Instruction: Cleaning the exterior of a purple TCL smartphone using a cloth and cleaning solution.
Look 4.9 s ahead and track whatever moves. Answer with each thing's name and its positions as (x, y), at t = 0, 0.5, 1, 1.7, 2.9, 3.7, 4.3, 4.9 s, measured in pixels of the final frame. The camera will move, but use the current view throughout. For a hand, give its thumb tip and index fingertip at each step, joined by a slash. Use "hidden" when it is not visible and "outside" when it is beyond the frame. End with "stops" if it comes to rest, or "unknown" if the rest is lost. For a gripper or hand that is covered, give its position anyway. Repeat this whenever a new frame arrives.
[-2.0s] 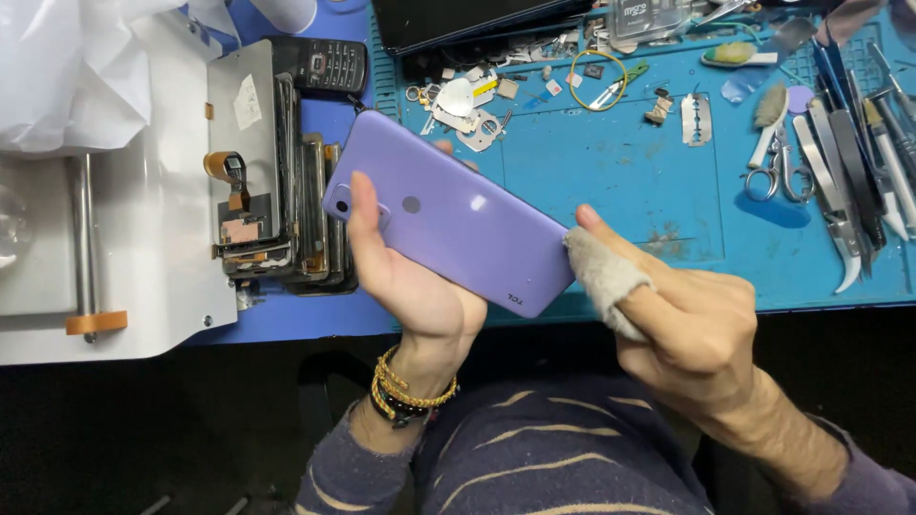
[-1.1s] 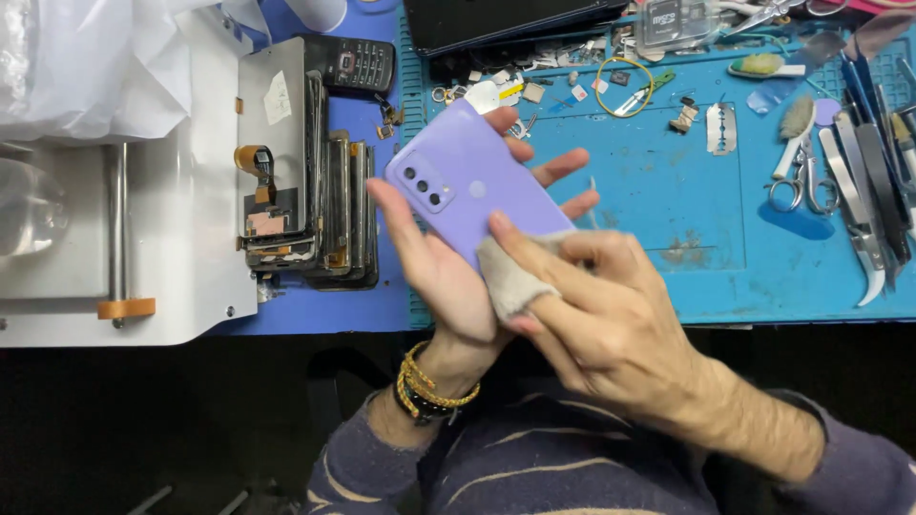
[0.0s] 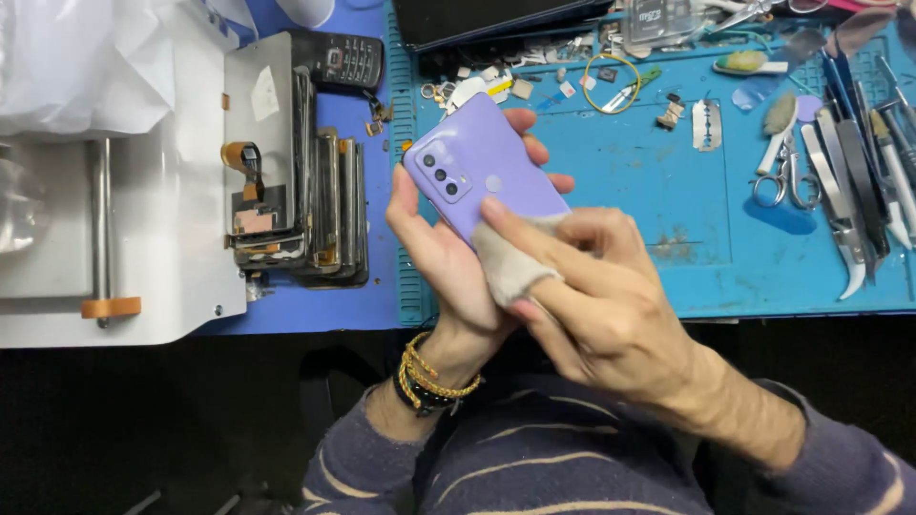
purple TCL smartphone: (498, 197) (541, 216) (547, 222) (558, 230) (561, 226) (565, 225) (554, 222) (562, 222)
off-white cleaning cloth: (511, 260) (539, 227) (545, 220) (559, 222) (574, 218) (560, 213) (573, 220) (550, 221)
left hand: (397, 160)/(518, 118) (435, 156)/(551, 126) (441, 150)/(568, 136) (456, 146)/(591, 145) (462, 143)/(593, 143) (463, 146)/(588, 135) (457, 145)/(584, 141) (459, 144)/(588, 133)
right hand: (525, 278)/(523, 254) (572, 244)/(538, 221) (578, 245)/(559, 227) (583, 240)/(558, 217) (592, 244)/(562, 223) (598, 240)/(565, 221) (595, 243)/(558, 222) (595, 245)/(566, 231)

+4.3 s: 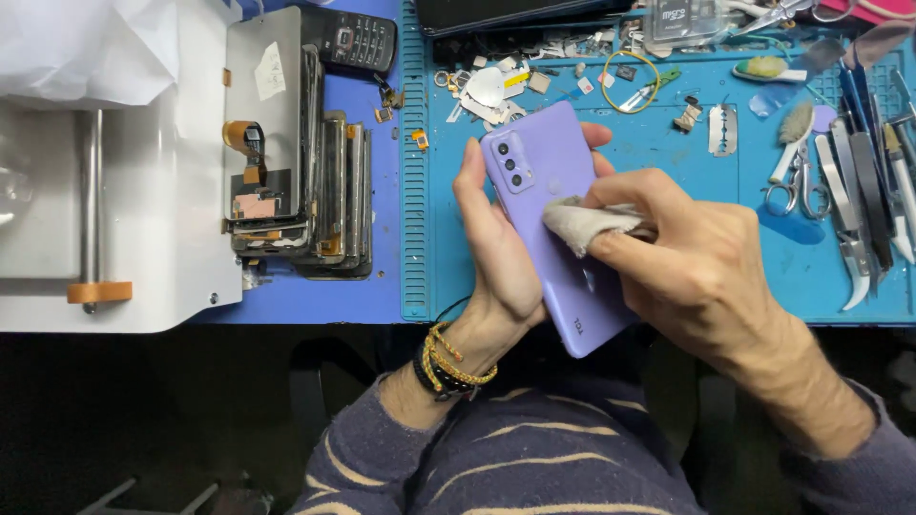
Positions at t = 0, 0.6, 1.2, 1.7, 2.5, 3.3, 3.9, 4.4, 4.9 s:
purple TCL smartphone: (564, 226) (571, 227) (577, 236) (577, 238) (571, 229) (557, 240) (551, 242) (532, 209) (535, 207)
off-white cleaning cloth: (584, 225) (560, 225) (579, 219) (594, 214) (541, 223) (518, 172) (541, 154) (550, 315) (518, 238)
left hand: (466, 143)/(597, 145) (469, 142)/(602, 136) (477, 146)/(608, 149) (472, 153)/(602, 149) (478, 161)/(588, 157) (467, 162)/(601, 156) (459, 166)/(570, 144) (410, 146)/(550, 112) (417, 158)/(544, 129)
right hand: (605, 250)/(570, 227) (605, 251)/(578, 236) (596, 242)/(569, 230) (611, 235)/(569, 215) (561, 246)/(542, 223) (541, 242)/(525, 215) (567, 220)/(551, 190) (591, 342)/(561, 307) (554, 288)/(533, 256)

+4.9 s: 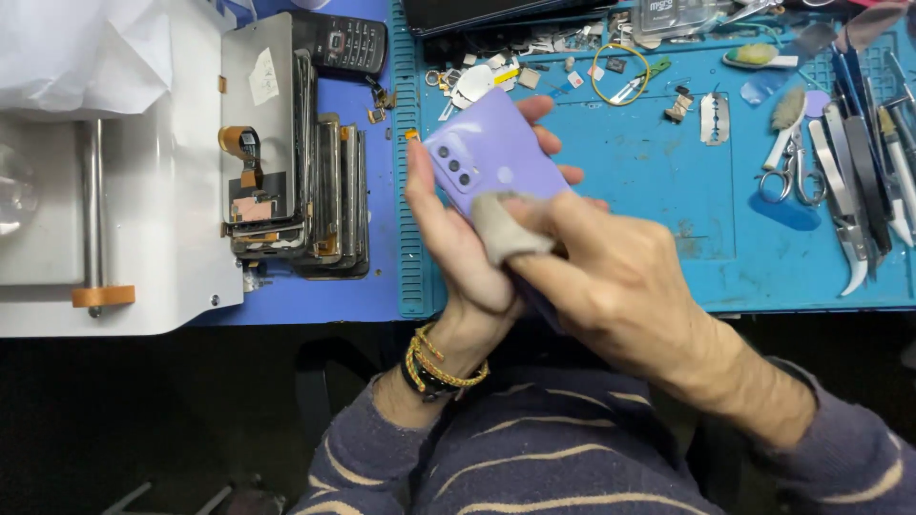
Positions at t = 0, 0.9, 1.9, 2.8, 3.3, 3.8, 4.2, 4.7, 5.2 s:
purple TCL smartphone: (521, 197) (501, 197) (464, 158) (451, 175) (641, 162) (587, 282) (575, 277) (575, 299) (557, 274)
off-white cleaning cloth: (505, 229) (522, 230) (556, 294) (663, 238) (792, 278) (714, 107) (688, 219) (641, 238) (642, 194)
left hand: (401, 151)/(528, 118) (382, 145)/(511, 102) (314, 125)/(449, 62) (290, 167)/(423, 72) (327, 240)/(490, 213) (498, 204)/(660, 284) (509, 211)/(632, 251) (535, 216)/(624, 267) (501, 207)/(615, 257)
right hand: (543, 278)/(520, 247) (540, 251)/(518, 223) (585, 315)/(591, 291) (661, 216)/(665, 206) (846, 146)/(751, 170) (651, 165)/(661, 144) (686, 226)/(688, 209) (646, 241)/(644, 212) (636, 207)/(621, 193)

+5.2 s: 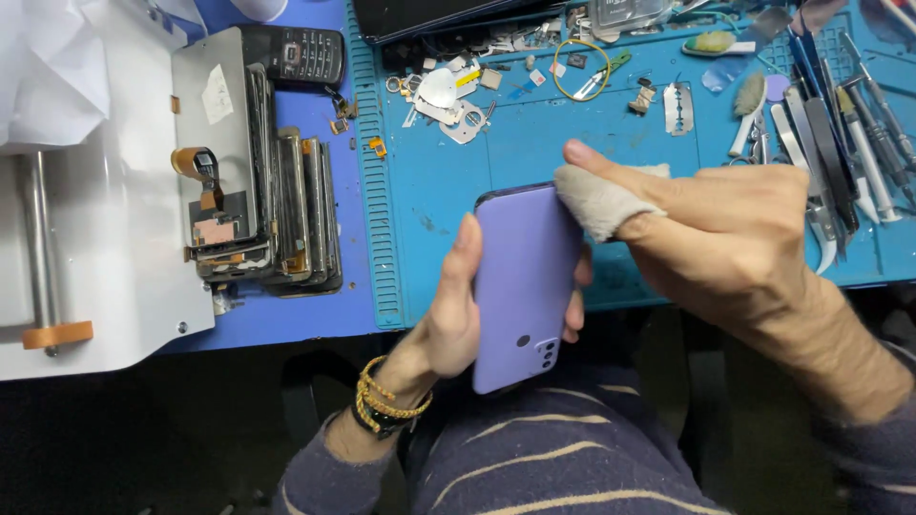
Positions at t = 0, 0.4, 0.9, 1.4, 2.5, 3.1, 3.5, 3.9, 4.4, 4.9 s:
purple TCL smartphone: (527, 283) (540, 315) (558, 279) (557, 278) (523, 237) (514, 256) (516, 260) (530, 265) (479, 195) (498, 218)
off-white cleaning cloth: (601, 200) (534, 234) (741, 249) (693, 241) (599, 244) (572, 221) (571, 196) (608, 63) (614, 370) (526, 155)
left hand: (465, 220)/(586, 262) (466, 231)/(585, 275) (466, 301)/(617, 217) (503, 289)/(611, 209) (507, 161)/(537, 159) (485, 168)/(525, 171) (492, 173)/(530, 175) (504, 168)/(545, 190) (427, 112)/(489, 133) (441, 125)/(486, 116)
right hand: (596, 214)/(579, 201) (571, 227)/(565, 211) (742, 250)/(702, 198) (643, 255)/(624, 222) (615, 264)/(608, 247) (590, 266)/(585, 247) (590, 243)/(598, 240) (630, 129)/(596, 117) (622, 369)/(612, 336) (561, 197)/(543, 179)

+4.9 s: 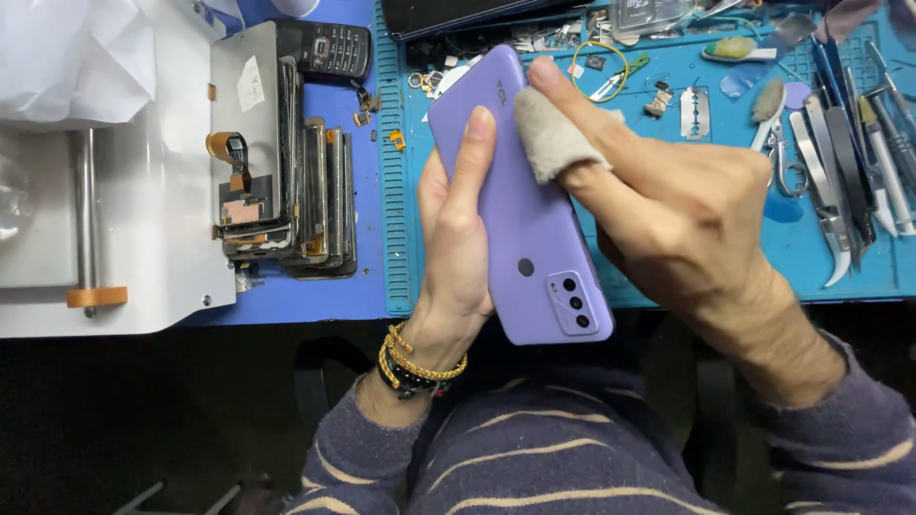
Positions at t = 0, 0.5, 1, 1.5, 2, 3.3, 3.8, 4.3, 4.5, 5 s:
purple TCL smartphone: (521, 200) (478, 173) (455, 154) (469, 169) (453, 163) (534, 182) (420, 166) (441, 177) (437, 151) (407, 157)
off-white cleaning cloth: (552, 137) (587, 246) (655, 301) (600, 220) (619, 274) (555, 196) (544, 290) (568, 298) (485, 295) (488, 290)
left hand: (471, 106)/(515, 99) (433, 102)/(473, 92) (389, 99)/(436, 103) (408, 119)/(446, 122) (365, 168)/(401, 141) (469, 175)/(578, 139) (337, 149)/(437, 103) (348, 142)/(437, 100) (354, 149)/(442, 113) (317, 154)/(412, 106)
right hand: (585, 180)/(568, 162) (602, 241)/(614, 235) (648, 301)/(641, 286) (625, 260)/(607, 254) (616, 275)/(604, 239) (494, 370)/(512, 214) (514, 398)/(537, 344) (560, 295)/(561, 276) (491, 303)/(479, 297) (510, 295)/(457, 267)

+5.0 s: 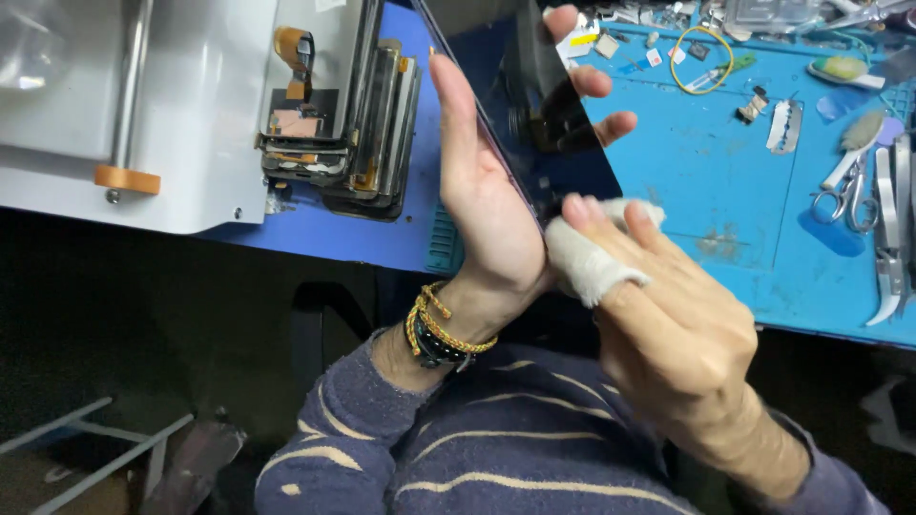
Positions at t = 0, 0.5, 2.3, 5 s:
purple TCL smartphone: (522, 100) (520, 92) (473, 208) (619, 175)
off-white cleaning cloth: (590, 257) (598, 249) (830, 249) outside
left hand: (425, 74)/(547, 45) (420, 94)/(546, 55) (474, 188)/(548, 140) (427, 291)/(502, 259)
right hand: (606, 268)/(567, 227) (616, 264)/(580, 223) (856, 269)/(835, 232) outside

